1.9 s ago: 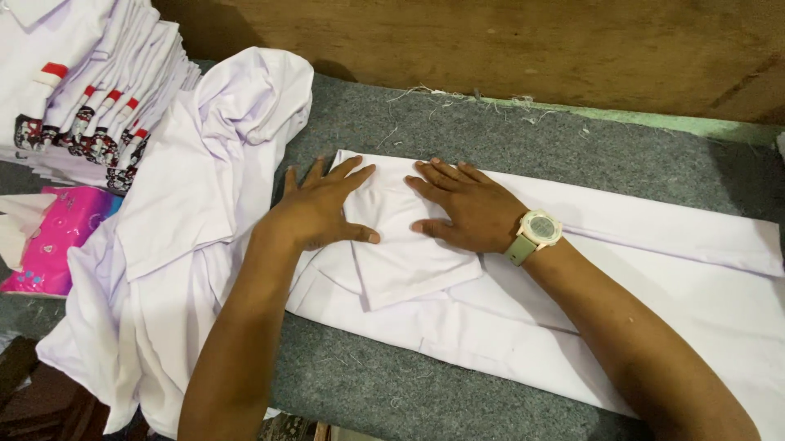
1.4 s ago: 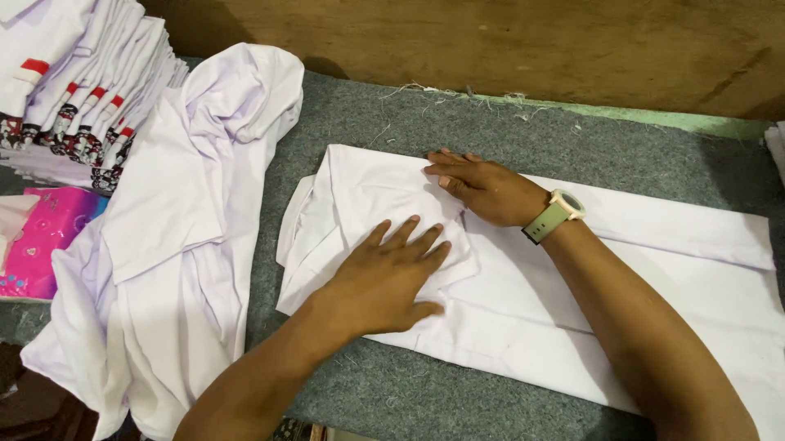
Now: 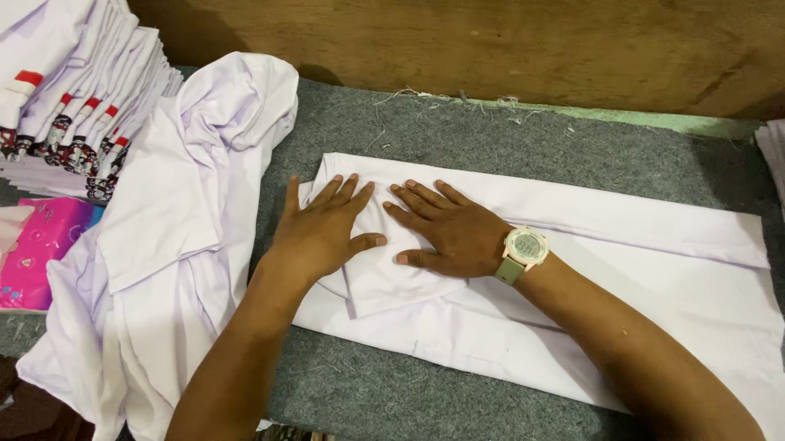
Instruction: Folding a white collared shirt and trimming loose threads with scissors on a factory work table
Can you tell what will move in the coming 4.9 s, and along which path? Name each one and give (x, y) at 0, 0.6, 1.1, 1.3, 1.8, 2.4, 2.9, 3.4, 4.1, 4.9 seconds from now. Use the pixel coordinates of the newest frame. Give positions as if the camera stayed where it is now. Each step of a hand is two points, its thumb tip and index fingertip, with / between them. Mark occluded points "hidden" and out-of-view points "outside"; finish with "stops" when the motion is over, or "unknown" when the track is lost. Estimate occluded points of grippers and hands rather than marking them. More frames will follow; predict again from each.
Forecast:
left hand: (383, 234)/(367, 185) (334, 179)/(310, 142) (327, 155)/(327, 156) (328, 157)/(323, 152) (381, 237)/(359, 171) (381, 278)/(363, 178) (365, 285)/(359, 179) (366, 344)/(384, 285) (354, 276)/(362, 266) (352, 252)/(344, 261)
right hand: (394, 262)/(386, 208) (380, 269)/(372, 224) (381, 286)/(364, 244) (382, 283)/(366, 239) (401, 236)/(401, 191) (384, 266)/(386, 207) (395, 273)/(386, 218) (473, 279)/(440, 258) (459, 269)/(446, 250) (451, 232)/(461, 245)

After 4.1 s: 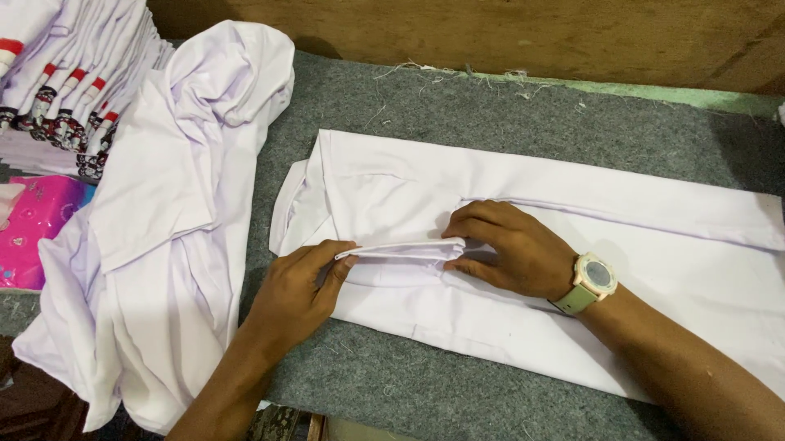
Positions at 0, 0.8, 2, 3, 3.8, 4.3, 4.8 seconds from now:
white collared shirt: (521, 260) (522, 260) (518, 255) (521, 259) (545, 264) (550, 267) (538, 262)
left hand: (349, 262)/(358, 250) (347, 237)/(339, 246) (369, 231)/(370, 215) (370, 266)/(373, 266) (408, 122)/(413, 99) (354, 196)/(354, 191) (362, 250)/(361, 216)
right hand: (458, 255)/(445, 234) (450, 216)/(461, 230) (429, 264)/(421, 234) (439, 272)/(433, 252) (439, 285)/(440, 273) (460, 239)/(452, 227) (452, 237)/(444, 219)

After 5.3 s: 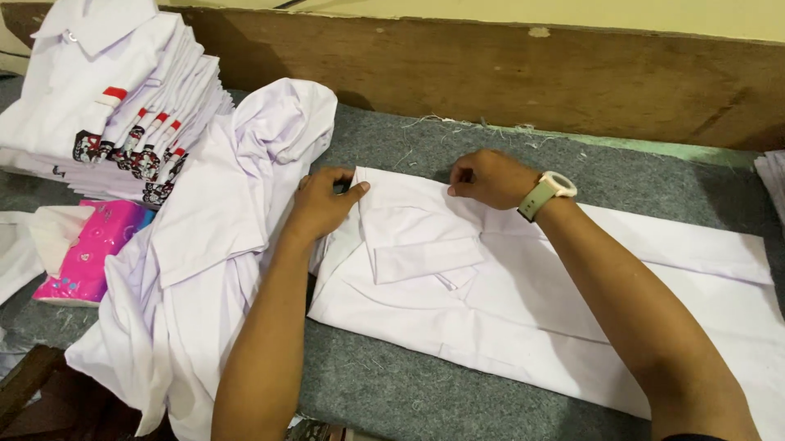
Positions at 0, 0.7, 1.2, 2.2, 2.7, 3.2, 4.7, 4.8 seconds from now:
white collared shirt: (534, 284) (543, 293) (527, 289) (536, 291) (539, 262) (523, 261) (502, 247) (502, 246)
left hand: (364, 186)/(355, 178) (425, 217)/(412, 177) (428, 231)/(411, 197) (362, 172)/(348, 183) (380, 119)/(374, 121) outside/(763, 433) (614, 363)/(591, 320) (624, 368)/(588, 316)
right hand: (451, 193)/(455, 188) (462, 204)/(467, 171) (638, 214)/(660, 192) (776, 338)/outside (768, 328)/outside (749, 257)/(758, 266) (652, 179)/(650, 186) (656, 177)/(651, 186)

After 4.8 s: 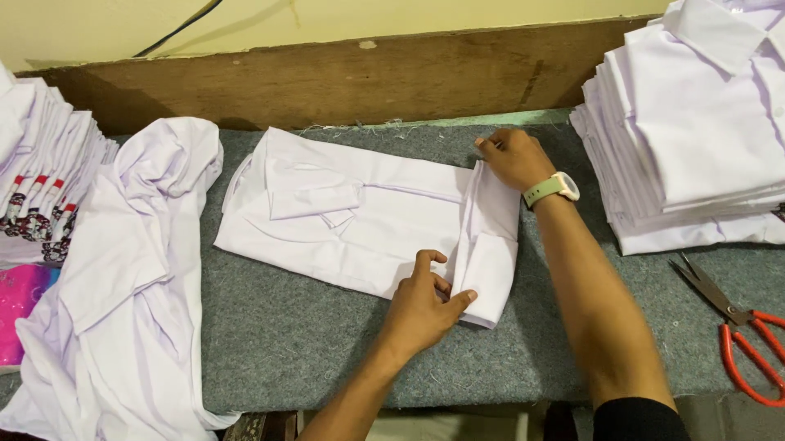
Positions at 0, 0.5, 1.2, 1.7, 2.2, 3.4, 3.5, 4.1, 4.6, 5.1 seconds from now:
left hand: (466, 296)/(443, 264) (454, 293)/(445, 270) (462, 304)/(448, 284) (461, 303)/(443, 283) (456, 304)/(442, 286) (495, 331)/(501, 323) (505, 342)/(504, 325) (514, 369)/(508, 306) (459, 280)/(470, 245) (463, 278)/(459, 236)
right hand: (480, 143)/(486, 150) (485, 168)/(480, 166) (480, 250)/(483, 243) (482, 236)/(476, 226) (473, 247)/(467, 234) (480, 170)/(486, 171) (488, 168)/(488, 166) (454, 203)/(462, 169) (465, 191)/(465, 165) (456, 252)/(465, 216)

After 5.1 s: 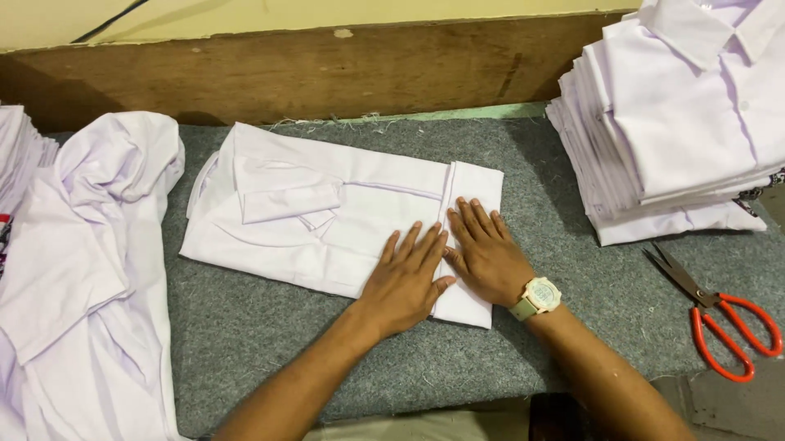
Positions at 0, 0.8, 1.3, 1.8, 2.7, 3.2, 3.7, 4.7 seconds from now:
white collared shirt: (347, 223) (345, 224) (303, 209) (257, 193) (238, 187) (251, 194) (308, 237) (304, 251)
left hand: (451, 279)/(444, 236) (489, 320)/(484, 303) (388, 276)/(388, 244) (170, 238)/(163, 216) (181, 240)/(160, 230) (300, 269)/(305, 276) (285, 347)/(298, 356) (269, 344)/(280, 374)
right hand: (441, 253)/(448, 215) (485, 177)/(499, 177) (423, 101)/(426, 121) (259, 110)/(258, 105) (284, 107)/(292, 110) (344, 148)/(349, 153) (410, 216)/(425, 234) (397, 232)/(401, 221)

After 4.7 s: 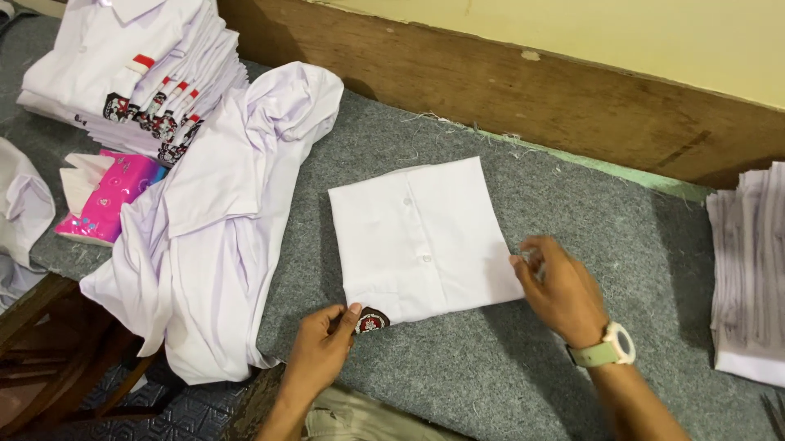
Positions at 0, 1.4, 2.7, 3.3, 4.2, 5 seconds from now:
left hand: (358, 307)/(356, 335) (359, 324)/(358, 339) (479, 196)/(482, 158) (476, 170)/(469, 145) (333, 194)/(323, 194) (337, 199)/(310, 183)
right hand: (510, 260)/(515, 250) (325, 193)/(344, 189) (422, 289)/(431, 243) (418, 289)/(431, 240) (471, 162)/(477, 166) (469, 161)/(480, 151)

